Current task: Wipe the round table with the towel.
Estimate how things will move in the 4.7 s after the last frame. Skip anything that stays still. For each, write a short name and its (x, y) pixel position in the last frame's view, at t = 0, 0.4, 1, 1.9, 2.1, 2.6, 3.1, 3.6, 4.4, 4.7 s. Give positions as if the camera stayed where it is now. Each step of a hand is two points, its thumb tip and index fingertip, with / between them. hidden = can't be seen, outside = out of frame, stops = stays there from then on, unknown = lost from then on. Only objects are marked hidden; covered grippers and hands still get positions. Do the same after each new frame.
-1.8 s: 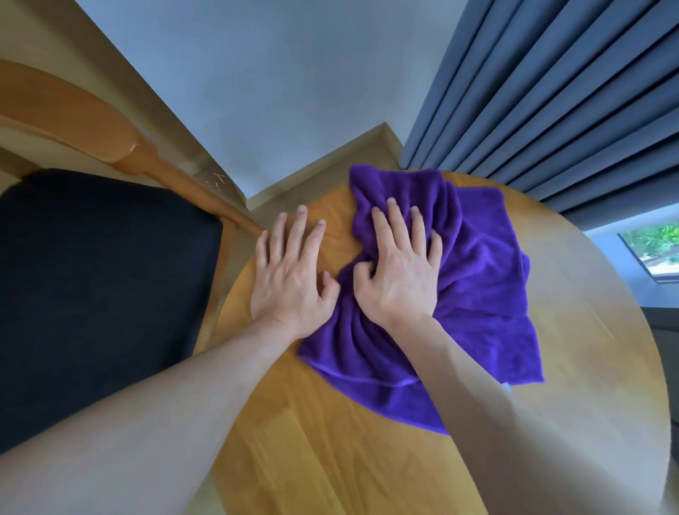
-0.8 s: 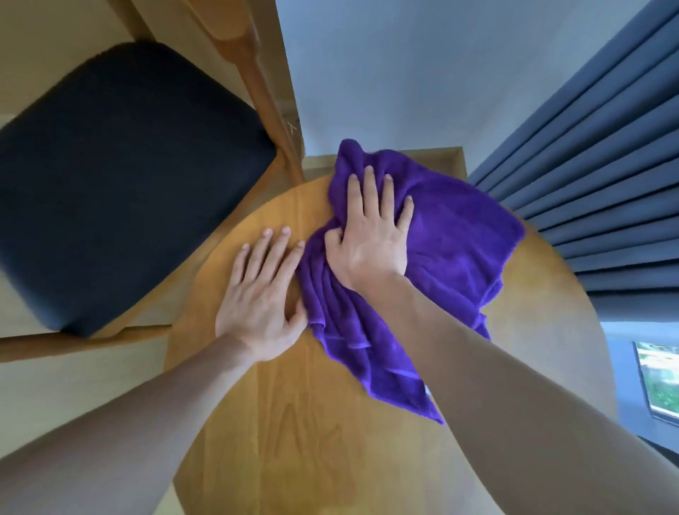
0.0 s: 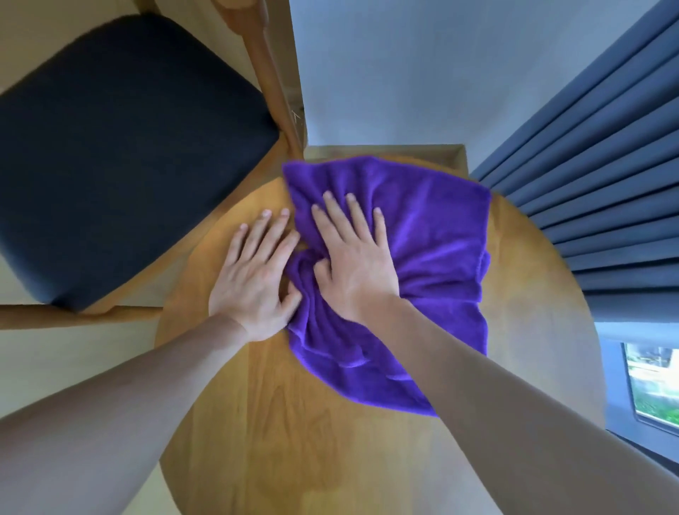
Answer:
purple towel: (393, 278) (409, 270) (410, 257) (388, 268) (405, 280) (394, 285) (387, 275) (389, 267) (385, 274) (400, 255)
right hand: (324, 260)/(322, 209) (363, 232)/(367, 182) (358, 207)/(364, 159) (321, 255)/(318, 210) (366, 258)/(347, 214) (358, 269)/(342, 214) (336, 275)/(314, 216) (322, 258)/(316, 196) (333, 276)/(311, 217) (335, 227)/(338, 176)

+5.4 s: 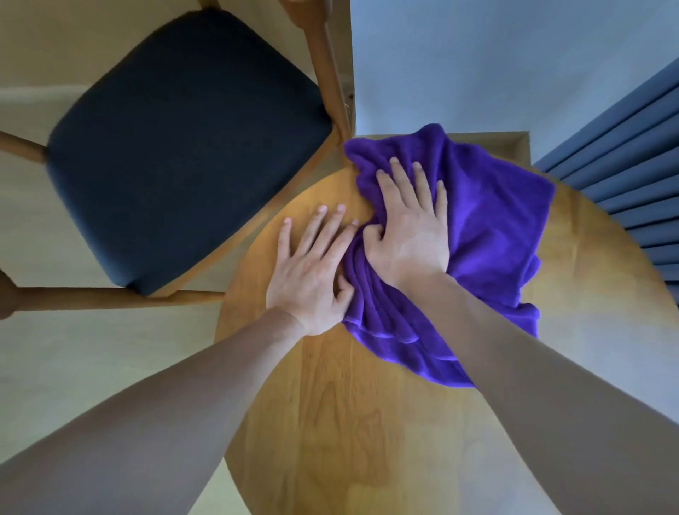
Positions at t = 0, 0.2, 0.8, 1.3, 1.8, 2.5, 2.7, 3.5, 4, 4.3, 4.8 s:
purple towel: (446, 253) (433, 269) (418, 282) (437, 268) (437, 282) (440, 275) (415, 265) (404, 279) (400, 272) (419, 273) (405, 285)
left hand: (341, 276)/(350, 221) (320, 266)/(303, 217) (314, 300)/(298, 246) (313, 301)/(299, 244) (314, 299)/(300, 243) (315, 300)/(300, 244) (315, 301)/(301, 245) (313, 297)/(299, 251) (314, 298)/(299, 254) (312, 299)/(298, 243) (311, 309)/(289, 248)
right hand: (377, 223)/(385, 173) (365, 248)/(355, 196) (326, 277)/(337, 216) (360, 235)/(373, 180) (381, 244)/(380, 192) (386, 243)/(383, 185) (334, 250)/(324, 191) (328, 282)/(315, 229) (322, 274)/(303, 222) (352, 261)/(345, 203) (332, 295)/(315, 238)

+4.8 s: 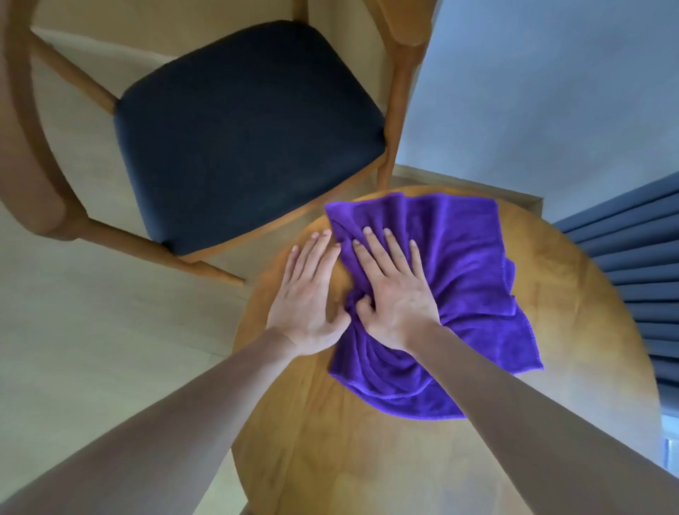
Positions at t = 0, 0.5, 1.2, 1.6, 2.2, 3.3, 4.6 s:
purple towel: (431, 302) (397, 291) (390, 300) (385, 305) (366, 328) (384, 320) (353, 324)
left hand: (341, 304)/(333, 245) (310, 306)/(299, 259) (303, 308)/(303, 260) (305, 309)/(302, 257) (265, 299)/(259, 300) (274, 317)/(269, 266) (276, 318)/(271, 266)
right hand: (363, 296)/(358, 242) (323, 270)/(320, 222) (325, 272)/(335, 223) (323, 275)/(328, 226) (321, 293)/(323, 245) (340, 275)/(349, 228) (309, 298)/(303, 261)

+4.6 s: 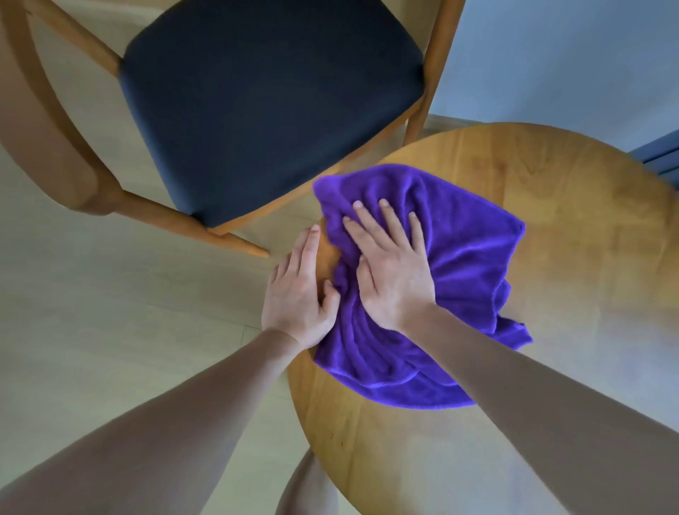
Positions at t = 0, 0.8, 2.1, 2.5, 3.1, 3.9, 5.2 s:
purple towel: (414, 285) (421, 300) (368, 343) (362, 324) (375, 297) (373, 307) (365, 323)
left hand: (329, 284)/(316, 229) (329, 283)/(315, 228) (375, 190)/(422, 184) (376, 202)/(424, 200) (368, 207)/(434, 199) (359, 202)/(428, 226) (340, 216)/(438, 229)
right hand: (365, 260)/(352, 222) (402, 260)/(381, 218) (327, 294)/(362, 261) (311, 273)/(377, 256) (367, 228)/(426, 254) (355, 229)/(428, 247) (327, 234)/(418, 256)

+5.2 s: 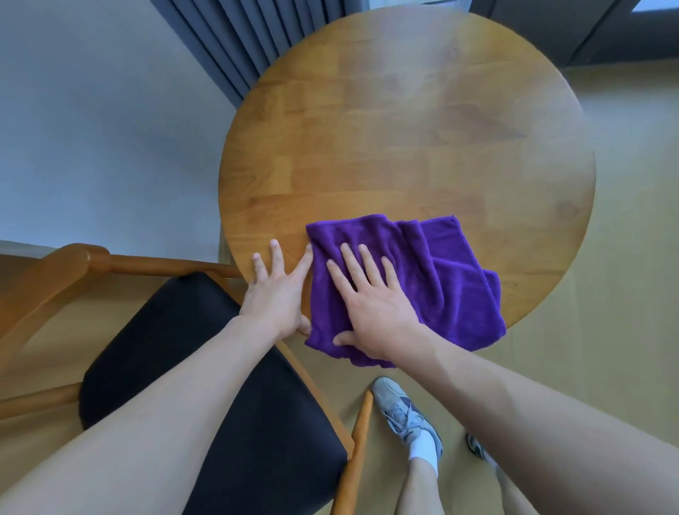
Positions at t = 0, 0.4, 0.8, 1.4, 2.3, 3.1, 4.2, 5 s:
purple towel: (401, 287) (413, 288) (440, 287) (466, 280) (480, 263) (492, 250) (449, 276) (462, 247)
left hand: (313, 326)/(309, 241) (315, 325)/(309, 238) (316, 326)/(310, 237) (318, 328)/(312, 234) (361, 332)/(366, 226) (360, 332)/(367, 226) (358, 326)/(363, 233) (358, 331)/(362, 233)
right hand: (330, 335)/(334, 254) (332, 335)/(342, 246) (391, 341)/(381, 243) (419, 342)/(418, 239) (420, 336)/(408, 227) (433, 292)/(411, 195) (407, 333)/(385, 261) (406, 259)/(397, 209)

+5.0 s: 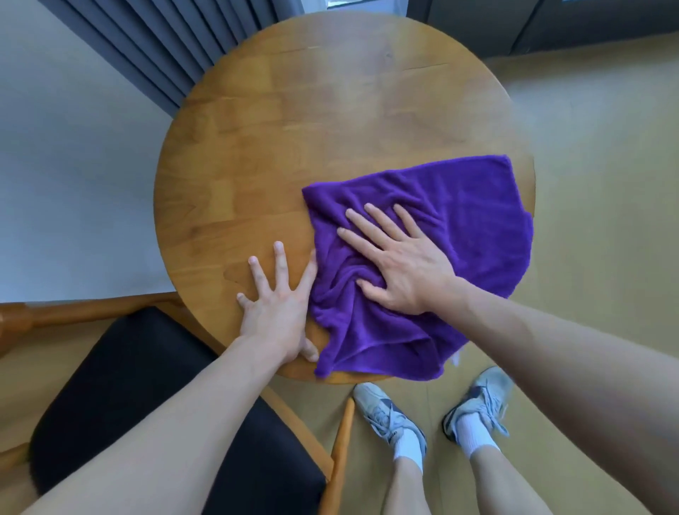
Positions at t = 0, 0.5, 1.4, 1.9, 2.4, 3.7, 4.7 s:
purple towel: (414, 260) (412, 298) (397, 212) (401, 247) (400, 272) (430, 238) (452, 205)
left hand: (319, 356)/(313, 254) (318, 358)/(312, 257) (321, 357)/(314, 252) (318, 361)/(311, 263) (318, 359)/(311, 261) (323, 360)/(311, 243) (335, 326)/(314, 240)
right hand: (360, 278)/(346, 226) (390, 323)/(338, 287) (365, 255)/(353, 203) (384, 290)/(362, 242) (381, 340)/(350, 292) (419, 273)/(412, 221) (436, 243)/(443, 196)

